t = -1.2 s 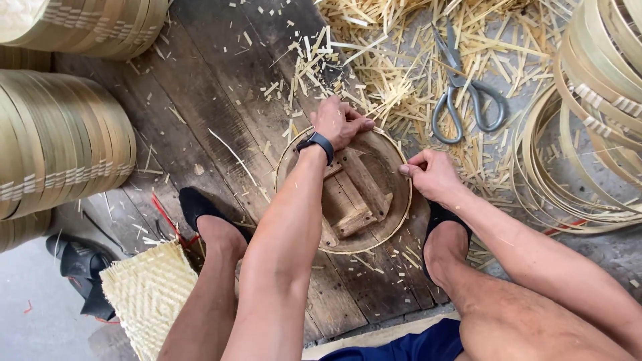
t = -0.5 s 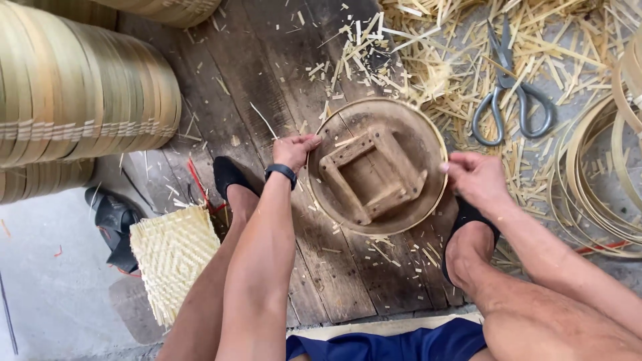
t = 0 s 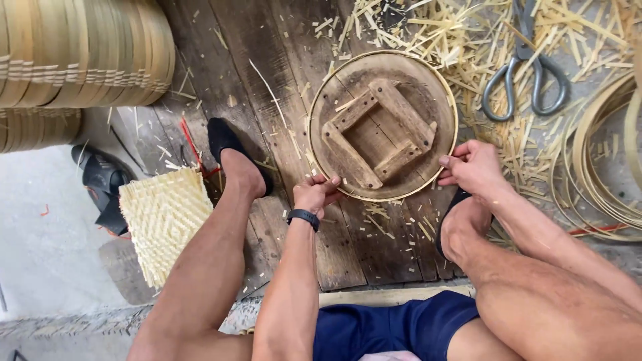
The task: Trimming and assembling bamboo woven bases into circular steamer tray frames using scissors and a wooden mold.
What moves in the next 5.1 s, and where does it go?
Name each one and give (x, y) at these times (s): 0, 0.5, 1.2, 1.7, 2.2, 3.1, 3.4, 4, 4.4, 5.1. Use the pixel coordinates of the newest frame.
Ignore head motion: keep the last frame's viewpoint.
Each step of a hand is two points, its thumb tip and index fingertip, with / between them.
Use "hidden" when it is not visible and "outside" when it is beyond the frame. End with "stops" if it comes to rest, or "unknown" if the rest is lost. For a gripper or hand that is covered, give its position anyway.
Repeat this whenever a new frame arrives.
round wooden mold: (382, 126) (387, 118) (406, 119) (432, 143) (368, 111) stops
round woven bamboo tray: (382, 126) (387, 117) (359, 86) (307, 82) (376, 105) (377, 83) outside outside hidden hidden
square woven bamboo mat: (167, 223) (167, 223) (167, 223) (167, 223) (167, 223) (167, 223) (167, 223) (167, 223) (167, 223) (113, 218)
left hand: (335, 178)/(328, 177) (359, 187)/(354, 188) (319, 167)/(298, 121) (186, 89)/(218, 117) (300, 77)/(275, 76) (398, 197)/(411, 151) (260, 40)/(268, 19) outside (166, 109)/(127, 69) (127, 237)/(131, 228)
right hand: (442, 157)/(449, 157) (444, 160)/(451, 156) (501, 83)/(428, 78) (482, 142)/(442, 134) (444, 161)/(446, 179) (571, 135)/(543, 129) (489, 168)/(483, 159) (519, 198)/(514, 192) (472, 140)/(468, 150) (461, 154)/(451, 153)

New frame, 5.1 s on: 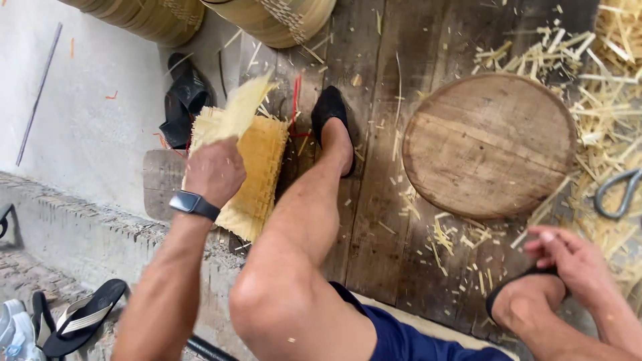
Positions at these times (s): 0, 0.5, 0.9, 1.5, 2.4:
square woven bamboo mat: (233, 125) (485, 147) (488, 151) (539, 134) (486, 147)
left hand: (236, 148)/(240, 142) (460, 233)/(474, 202) (407, 138)/(393, 125) (476, 188)/(476, 191) (415, 145)/(404, 131)
right hand: (545, 234)/(530, 228) (561, 181)/(558, 180) (568, 187)/(578, 182) (475, 191)/(489, 156) outside

